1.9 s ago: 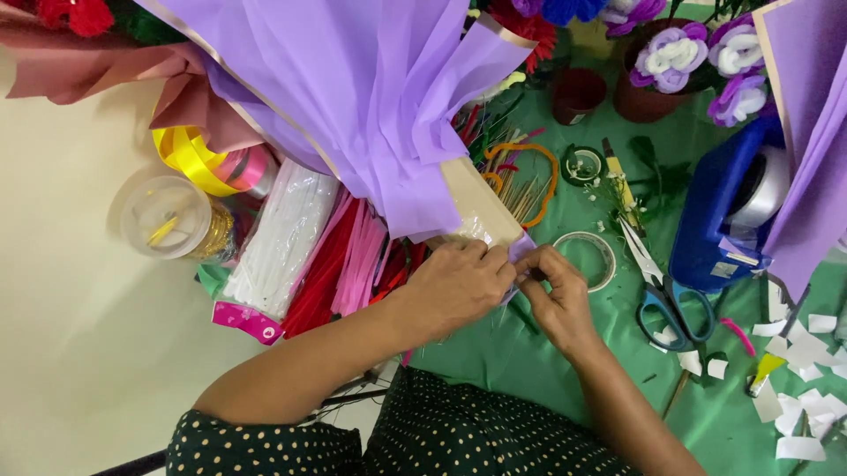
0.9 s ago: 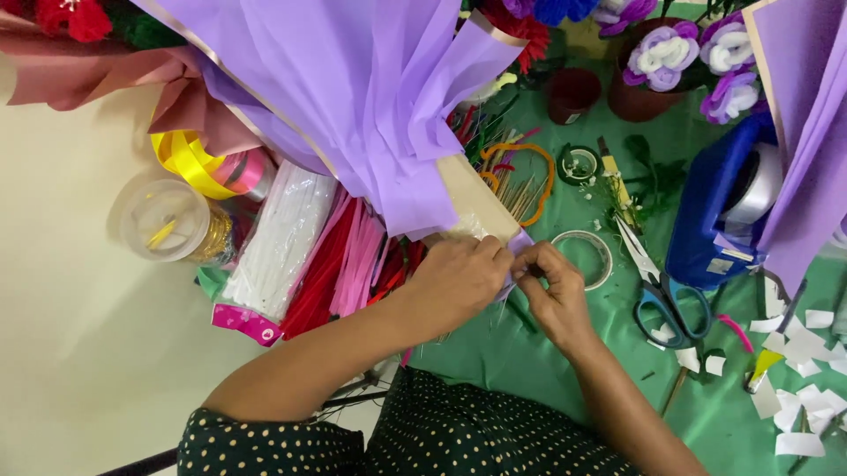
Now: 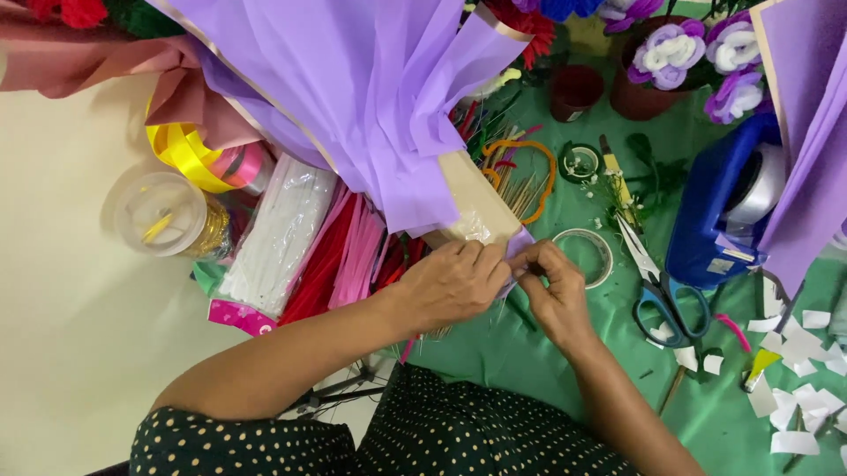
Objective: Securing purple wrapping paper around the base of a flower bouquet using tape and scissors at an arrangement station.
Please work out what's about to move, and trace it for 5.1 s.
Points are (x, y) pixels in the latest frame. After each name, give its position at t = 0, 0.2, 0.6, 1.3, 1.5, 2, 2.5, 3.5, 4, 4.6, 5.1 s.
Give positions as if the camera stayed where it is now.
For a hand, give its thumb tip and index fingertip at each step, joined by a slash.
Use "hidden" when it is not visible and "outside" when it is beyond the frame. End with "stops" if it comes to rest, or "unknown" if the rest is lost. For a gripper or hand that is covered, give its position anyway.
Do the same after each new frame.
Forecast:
white tape backing scrap: hidden hidden (538, 359) (566, 360) stops
left hand: (488, 270)/(485, 273) (473, 280)/(472, 278) (522, 356)/(529, 350) (539, 343)/(520, 327) (507, 311)/(479, 290) (469, 299)/(454, 290) (514, 305)/(492, 285) (493, 277)/(481, 287) (505, 275)/(500, 278) (507, 270)/(501, 273) (506, 263)/(498, 269)
right hand: (517, 270)/(512, 267) (518, 268)/(512, 267) (525, 269)/(517, 265) (522, 263)/(528, 243) (517, 266)/(523, 244) (519, 265)/(523, 262) (527, 260)/(528, 265) (530, 263)/(532, 267) (536, 260)/(535, 266) (532, 269)/(530, 264) (532, 262)/(531, 264)

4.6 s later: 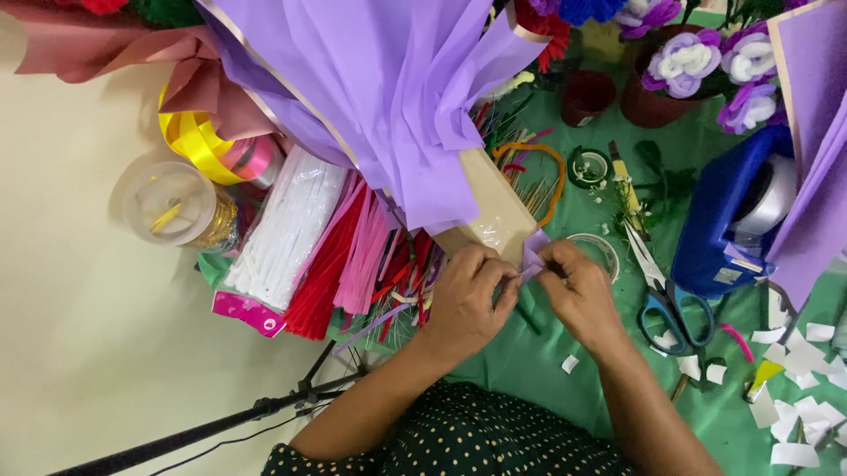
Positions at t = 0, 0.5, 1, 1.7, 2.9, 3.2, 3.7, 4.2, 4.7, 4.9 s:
left hand: (518, 271)/(512, 275) (516, 265)/(508, 270) (517, 263)/(505, 271) (518, 268)/(506, 270) (527, 256)/(515, 266) (526, 269)/(516, 270) (527, 274)/(526, 268) stops

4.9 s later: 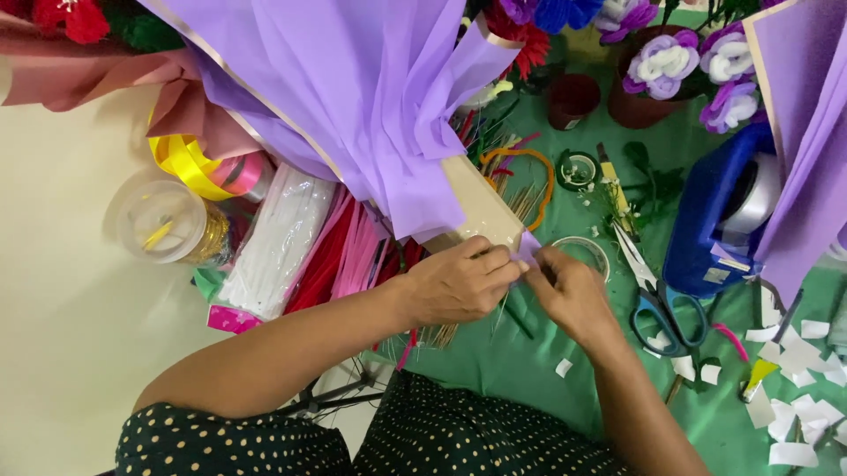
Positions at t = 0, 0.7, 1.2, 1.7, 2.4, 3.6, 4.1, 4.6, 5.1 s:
left hand: (510, 282)/(508, 276) (511, 276)/(505, 277) (505, 276)/(508, 272) (513, 270)/(509, 270) (508, 265)/(507, 264) (496, 250)/(506, 237) (441, 299)/(429, 285) (439, 262)/(418, 229) (470, 346)/(410, 275)
right hand: (524, 269)/(536, 278) (532, 268)/(531, 280) (537, 268)/(532, 279) (537, 270)/(533, 278) (537, 275)/(535, 284) (493, 307)/(503, 262) (479, 291)/(503, 259) (508, 272)/(523, 252) (554, 311)/(574, 281)

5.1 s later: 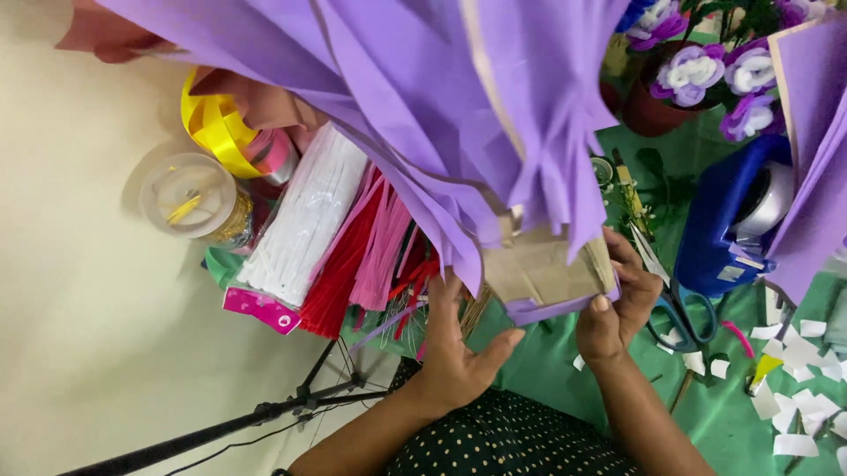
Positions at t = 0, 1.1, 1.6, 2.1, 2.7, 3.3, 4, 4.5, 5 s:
bouquet wrapped in purple paper: (443, 93) (394, 58) (406, 75) stops
white tape roll: (598, 263) (598, 263) (593, 264) (621, 285) (644, 289) (612, 273) (629, 294) (628, 344) (624, 355)
left hand: (518, 330)/(463, 258) (486, 298)/(439, 246) (489, 316)/(488, 301) (586, 318)/(594, 296) (613, 298)/(606, 237) (595, 267)/(589, 233) (617, 283)/(615, 263) (646, 368)/(645, 293) (640, 363)/(640, 319)
right hand: (599, 299)/(616, 271) (566, 265)/(564, 232) (603, 299)/(602, 281) (643, 325)/(642, 310) (684, 331)/(672, 319) (664, 310)/(660, 277) (662, 326)/(658, 322) (649, 337)/(659, 337) (641, 319)/(647, 323)

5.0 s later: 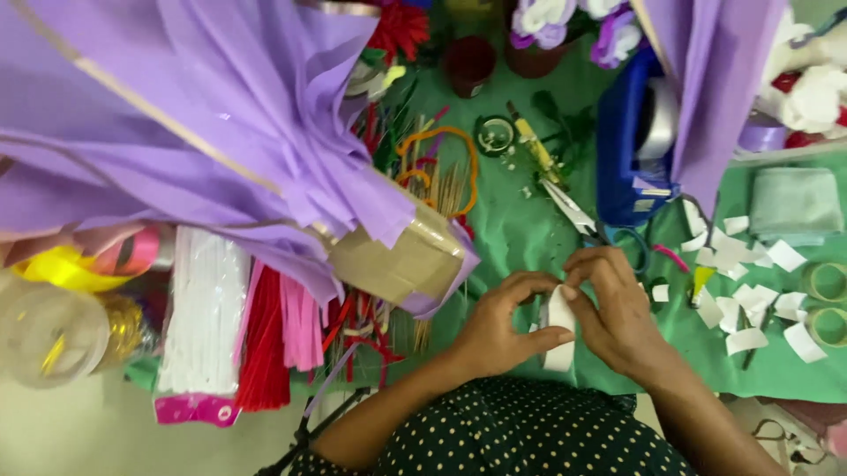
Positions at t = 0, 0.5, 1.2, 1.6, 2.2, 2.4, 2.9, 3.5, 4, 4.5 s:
white tape roll: (556, 328) (545, 330) (536, 305) (531, 297) (532, 313) (530, 314) (529, 317) (533, 312) (535, 295) (536, 294)
blue-handled scissors: (596, 235) (596, 235) (596, 236) (636, 249) (639, 306) (643, 309) (625, 306) (628, 300) (627, 291) (629, 288)
left hand: (570, 335)/(560, 288) (554, 335)/(547, 295) (544, 301)/(535, 265) (534, 292)/(530, 256) (536, 310)/(537, 268) (536, 312)/(537, 273) (537, 315)/(539, 271) (542, 311)/(545, 266) (544, 298)/(540, 259) (543, 280)/(542, 256)
right hand: (563, 285)/(569, 288) (582, 270)/(551, 267) (603, 268)/(629, 248) (655, 281)/(674, 260) (673, 341)/(663, 311) (690, 342)/(670, 312) (666, 337)/(654, 313) (670, 331)/(670, 314) (664, 318)/(659, 311) (663, 314)/(666, 306)

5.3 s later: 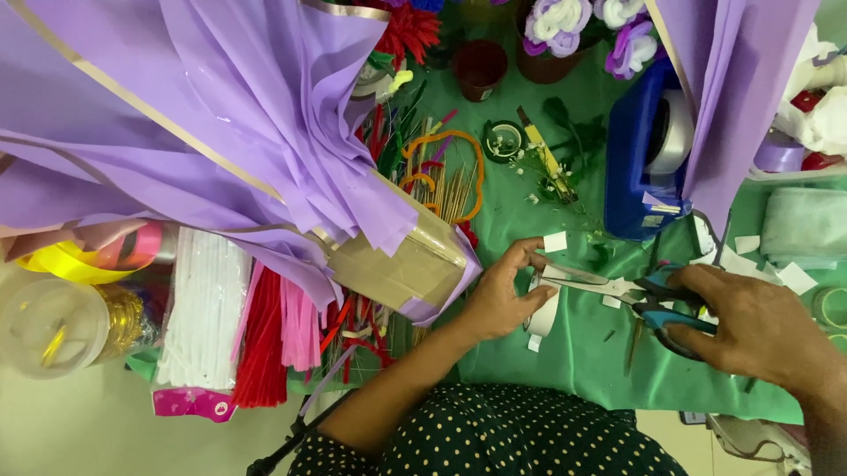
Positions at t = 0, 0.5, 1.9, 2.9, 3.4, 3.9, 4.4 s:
white tape roll: (543, 305) (540, 304) (544, 308) (544, 307) (548, 267) (513, 267) (513, 267)
blue-handled scissors: (635, 294) (638, 289) (631, 309) (633, 303) (670, 272) (602, 258) (584, 281)
small white tape piece: (555, 242) (555, 234) (553, 231) (560, 231) (551, 192) (556, 229) (489, 323)
small white tape piece: hidden hidden (558, 274) (565, 267) (567, 206) (538, 272) (510, 338)
left hand: (554, 290)/(546, 246) (552, 290)/(546, 237) (557, 292)/(544, 235) (558, 294)/(551, 233) (554, 265)/(561, 209) (564, 299)/(548, 225) (497, 387)/(488, 322)
right hand: (672, 331)/(675, 289) (668, 328)/(692, 272) (655, 344)/(655, 312) (669, 333)/(672, 308) (671, 305)/(680, 289) (631, 280)/(633, 268) (523, 336)/(516, 318)

